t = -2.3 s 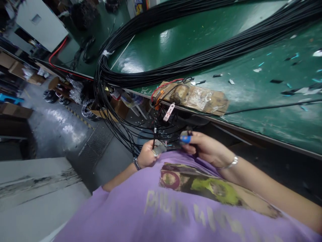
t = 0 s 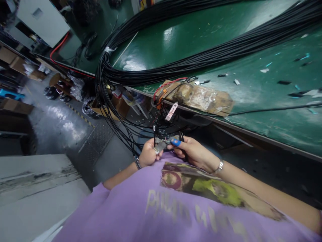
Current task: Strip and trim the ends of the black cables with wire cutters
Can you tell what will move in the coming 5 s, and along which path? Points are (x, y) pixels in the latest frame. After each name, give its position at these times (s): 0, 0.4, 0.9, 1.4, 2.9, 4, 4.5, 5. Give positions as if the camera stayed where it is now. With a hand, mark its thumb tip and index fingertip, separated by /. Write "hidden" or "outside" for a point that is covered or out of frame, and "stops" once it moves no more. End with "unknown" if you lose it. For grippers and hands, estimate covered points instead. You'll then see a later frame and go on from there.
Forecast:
black cable with stripped end: (154, 139) (154, 139) (155, 139) (158, 142) (157, 142) (160, 144) stops
small black wire cutters: (183, 143) (182, 143) (181, 143) (183, 142) (181, 142) (177, 139) stops
left hand: (170, 143)/(163, 145) (168, 142)/(163, 145) (169, 143)/(162, 146) (176, 150)/(164, 150) (176, 150)/(165, 149) (175, 153)/(168, 153) (174, 153)/(167, 151) (176, 155)/(168, 154)
right hand: (171, 141)/(172, 147) (170, 143)/(171, 148) (170, 143)/(171, 148) (169, 141)/(173, 143) (178, 145)/(168, 140) (169, 146)/(169, 142) (169, 145)/(169, 140) (169, 147)/(168, 141)

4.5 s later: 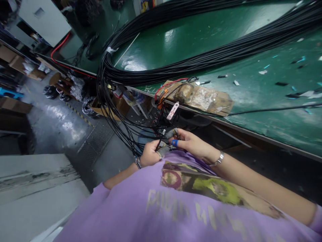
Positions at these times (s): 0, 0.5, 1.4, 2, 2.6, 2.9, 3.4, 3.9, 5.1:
black cable with stripped end: (159, 143) (161, 144) (161, 142) (165, 146) (148, 134) (151, 134) (160, 148) (156, 139) (156, 137)
small black wire cutters: (177, 137) (178, 139) (180, 139) (181, 140) (172, 138) (170, 139) (174, 140) (179, 141) (173, 139)
left hand: (175, 152)/(168, 151) (177, 154)/(169, 153) (176, 150)/(169, 149) (165, 149)/(167, 146) (154, 133)/(155, 144) (156, 135)/(155, 147) (170, 164)/(162, 158) (169, 154)/(159, 149) (166, 153)/(160, 148)
right hand: (170, 144)/(170, 139) (170, 147)/(169, 140) (181, 150)/(168, 144) (173, 145)/(173, 140) (161, 144)/(159, 133) (159, 140)/(159, 140) (167, 153)/(172, 154) (168, 147)/(173, 150) (161, 144)/(170, 146)

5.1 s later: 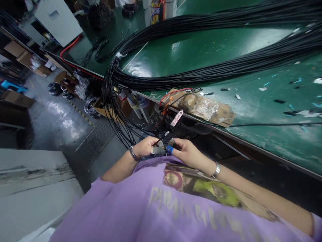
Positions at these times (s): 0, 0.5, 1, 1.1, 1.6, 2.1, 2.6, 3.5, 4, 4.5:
black cable with stripped end: (158, 141) (152, 123) (157, 118) (158, 118) (161, 118) (160, 122) (162, 137) (159, 141) (162, 142) (162, 141)
small black wire cutters: (176, 145) hidden hidden hidden hidden (188, 131) (185, 135) (182, 141) (184, 145) (187, 142)
left hand: (169, 158)/(162, 153) (163, 135)/(157, 136) (165, 126)/(163, 127) (166, 126)/(164, 128) (170, 127)/(165, 128) (169, 132)/(163, 133) (170, 145)/(164, 147) (175, 156)/(164, 153) (179, 156)/(165, 152) (176, 153)/(165, 151)
right hand: (164, 149)/(172, 151) (181, 118)/(177, 131) (178, 113)/(179, 122) (178, 113)/(179, 122) (177, 113)/(175, 119) (184, 116)/(178, 126) (170, 146)/(175, 143) (170, 144)/(173, 144) (172, 149)/(174, 143) (175, 143)/(179, 145)

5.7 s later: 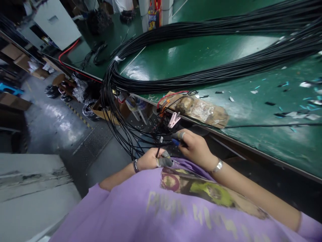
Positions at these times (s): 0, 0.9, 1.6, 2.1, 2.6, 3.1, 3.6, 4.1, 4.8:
small black wire cutters: hidden (184, 148) (182, 149) (199, 144) (185, 149) (183, 150) (195, 146) (183, 151) (183, 151)
right hand: (178, 142)/(173, 142) (171, 154)/(174, 150) (169, 155)/(172, 151) (184, 147)/(185, 144) (173, 147)/(178, 154) (171, 160)/(175, 154) (182, 148)/(183, 150) (171, 152)/(176, 157) (172, 149)/(176, 156)

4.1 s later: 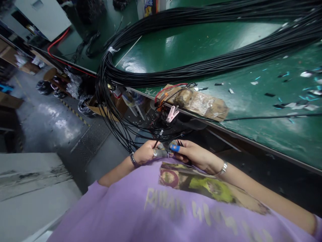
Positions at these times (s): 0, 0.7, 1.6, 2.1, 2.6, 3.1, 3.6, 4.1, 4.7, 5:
small black wire cutters: (181, 146) (181, 145) hidden hidden (180, 141) (178, 145) (178, 146) (179, 141) (177, 144) (191, 136)
left hand: (172, 157)/(161, 154) (172, 158)/(162, 154) (171, 157)/(159, 154) (171, 147)/(160, 147) (174, 154)/(164, 152) (174, 150)/(162, 149) (174, 152)/(161, 150) (172, 153)/(162, 152) (166, 144)/(159, 148) (172, 149)/(163, 150)
right hand: (169, 147)/(174, 152) (169, 145)/(174, 151) (171, 152)/(167, 154) (179, 154)/(172, 154) (169, 147)/(169, 142) (172, 147)/(170, 142) (173, 150)/(168, 145) (171, 143)/(171, 139) (166, 147)/(170, 149) (176, 135)/(181, 142)

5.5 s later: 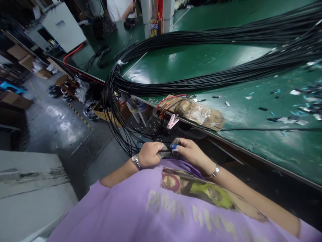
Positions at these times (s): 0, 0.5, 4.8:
black cable with stripped end: (163, 149) (152, 130) (172, 155)
small black wire cutters: (179, 143) (178, 135) hidden
left hand: (166, 154)/(162, 156) (165, 138)/(160, 139) (169, 156)/(164, 158)
right hand: (170, 146)/(173, 149) (175, 123)/(173, 132) (195, 162)/(193, 153)

